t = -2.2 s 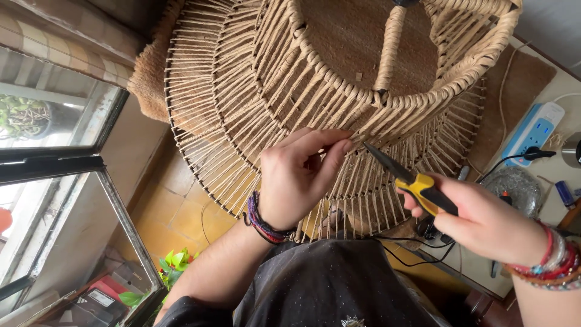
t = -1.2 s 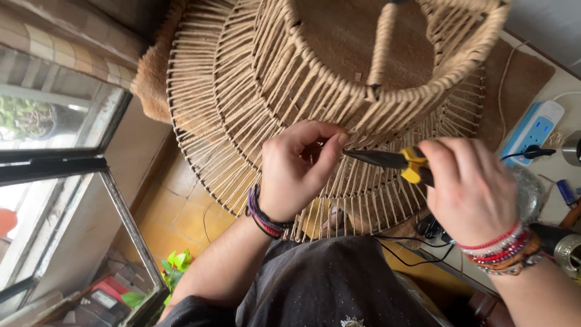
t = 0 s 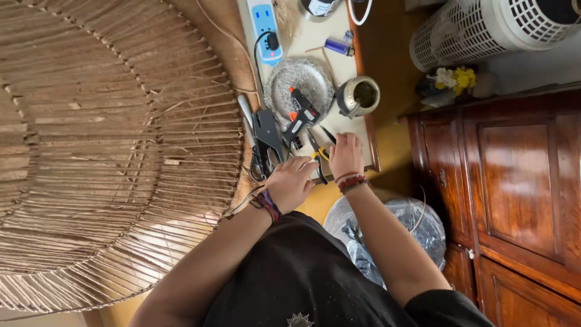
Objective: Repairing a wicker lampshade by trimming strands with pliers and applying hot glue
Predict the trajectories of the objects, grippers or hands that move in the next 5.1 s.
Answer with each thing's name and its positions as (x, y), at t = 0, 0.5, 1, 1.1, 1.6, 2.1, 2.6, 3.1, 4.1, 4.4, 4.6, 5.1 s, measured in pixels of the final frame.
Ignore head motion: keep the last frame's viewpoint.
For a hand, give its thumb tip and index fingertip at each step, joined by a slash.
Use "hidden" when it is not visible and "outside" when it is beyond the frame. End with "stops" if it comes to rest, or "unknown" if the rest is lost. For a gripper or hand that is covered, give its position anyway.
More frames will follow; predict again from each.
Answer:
black tweezers: (330, 136) (302, 170) outside outside outside outside outside outside outside outside outside (202, 205)
left hand: (313, 186)/(317, 166) (212, 199)/(212, 183) outside outside outside outside outside outside outside outside outside (209, 193)/(214, 189)
right hand: (332, 148)/(337, 137) (301, 168)/(299, 160) outside outside outside outside outside outside outside outside (0, 250)/(1, 233) (228, 227)/(214, 195)

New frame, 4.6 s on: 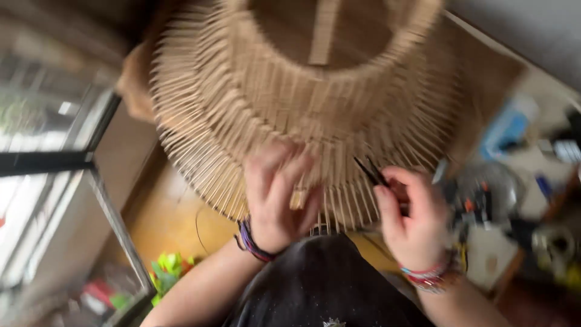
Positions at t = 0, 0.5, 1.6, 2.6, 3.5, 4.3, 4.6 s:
black tweezers: (379, 182) (419, 234) hidden hidden hidden hidden hidden
dark gray plier stapler: (447, 195) (447, 195) (452, 207) (321, 154) (323, 155) (330, 162) (335, 158)
left hand: (316, 180)/(309, 154) (427, 229)/(426, 227) (450, 227)/(443, 210) (292, 137)/(293, 142) (291, 133)/(293, 127) (292, 140)/(295, 143) (294, 137)/(300, 118)
right hand: (384, 187)/(385, 174) (412, 263)/(438, 237) (422, 242)/(457, 208) (305, 168)/(309, 162) (306, 165)/(300, 164) (311, 179)/(306, 166) (315, 176)/(308, 159)

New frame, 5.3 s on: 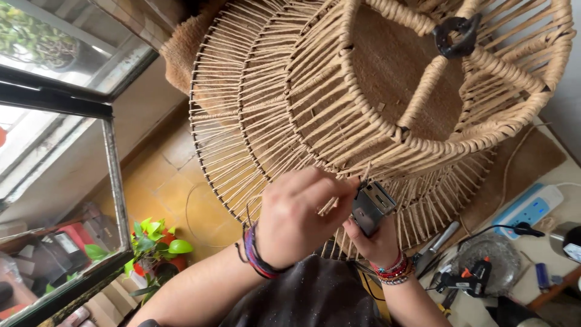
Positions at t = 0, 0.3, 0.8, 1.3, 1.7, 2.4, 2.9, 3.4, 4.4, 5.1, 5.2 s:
yellow and black needle-nose pliers: (446, 305) (446, 305) (446, 305) (446, 305) (441, 304) (483, 293) (356, 211) (346, 193) (341, 180) stops
dark gray plier stapler: (371, 207) (377, 207) (382, 232) (411, 267) (458, 268) (443, 243) stops
left hand: (353, 187)/(350, 191) (357, 187)/(342, 195) (399, 268)/(411, 215) (421, 289)/(448, 243) (460, 284)/(482, 251) outside/(562, 315) (341, 185)/(338, 163) (343, 170)/(342, 165) (325, 166)/(331, 164) stops
right hand: (347, 220)/(351, 198) (349, 227)/(355, 205) (351, 250)/(363, 222) (411, 272)/(420, 272) (426, 311)/(448, 312) (458, 304)/(470, 281) (345, 226)/(336, 216) (328, 197)/(328, 183) (314, 189)/(310, 184) (315, 195)/(310, 192) (315, 196)/(309, 193)

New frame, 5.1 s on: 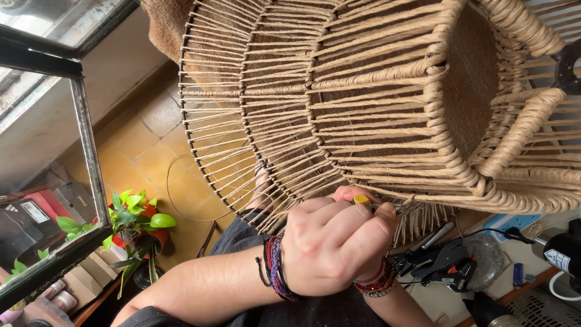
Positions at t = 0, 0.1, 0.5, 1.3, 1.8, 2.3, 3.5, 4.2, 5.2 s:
yellow and black needle-nose pliers: (366, 202) (366, 201) (365, 201) (410, 237) (421, 252) (410, 249) (404, 253) (404, 229) (403, 301)
left hand: (384, 220)/(392, 209) (382, 219)/(390, 210) (382, 220)/(390, 209) (403, 214)/(402, 198) (411, 209)/(409, 209) (405, 211)/(401, 213) (405, 210)/(400, 212) (399, 211)/(393, 214) (426, 280)/(445, 262)
right hand: (335, 215)/(328, 208) (335, 216)/(327, 210) (334, 217)/(326, 211) (406, 252)/(401, 224) (424, 279)/(417, 240) (413, 285)/(387, 257) (397, 282)/(386, 281) (407, 241)/(410, 225) (394, 303)/(401, 308)

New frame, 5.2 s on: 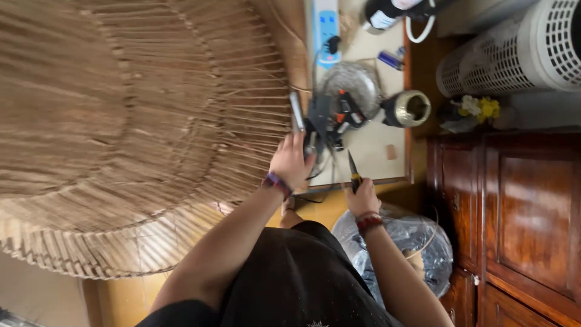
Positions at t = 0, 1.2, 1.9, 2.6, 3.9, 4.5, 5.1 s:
yellow and black needle-nose pliers: (355, 177) (360, 148) stops
dark gray plier stapler: (319, 123) (221, 156) (105, 186) (123, 182) (134, 188) (139, 207) (290, 161)
left hand: (312, 155)/(302, 130) (153, 227)/(99, 190) outside outside outside outside (305, 186)/(260, 121)
right hand: (348, 188)/(361, 183) (208, 192)/(213, 191) (68, 223)/(91, 216) (90, 218)/(100, 208) (107, 220)/(115, 212) (114, 233)/(111, 219) (283, 193)/(288, 178)

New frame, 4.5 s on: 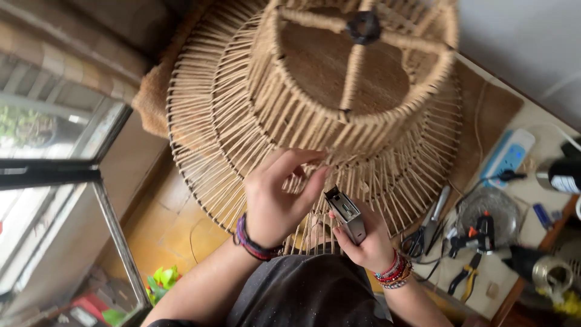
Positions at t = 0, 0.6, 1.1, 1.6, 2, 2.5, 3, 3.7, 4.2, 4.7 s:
yellow and black needle-nose pliers: (469, 271) (469, 271) (469, 270) (489, 283) (376, 221) (329, 186) (338, 182) (336, 174) (332, 156) (331, 155)
dark gray plier stapler: (347, 215) (457, 257) (444, 227) (440, 229) stops
left hand: (326, 169)/(321, 158) (490, 298)/(489, 224) (453, 249)/(449, 207) (479, 267)/(494, 252) (369, 218)/(378, 210) (302, 164)/(295, 163) (297, 157)/(292, 162) (300, 155)/(294, 161) stops
right hand: (336, 227)/(333, 214) (432, 276)/(437, 265) (454, 280)/(481, 277) (480, 299)/(476, 286) (376, 243)/(359, 231) (327, 210)/(314, 180) (332, 197)/(325, 195) (317, 187)/(310, 174) (314, 188)/(308, 182) (311, 186)/(303, 179)

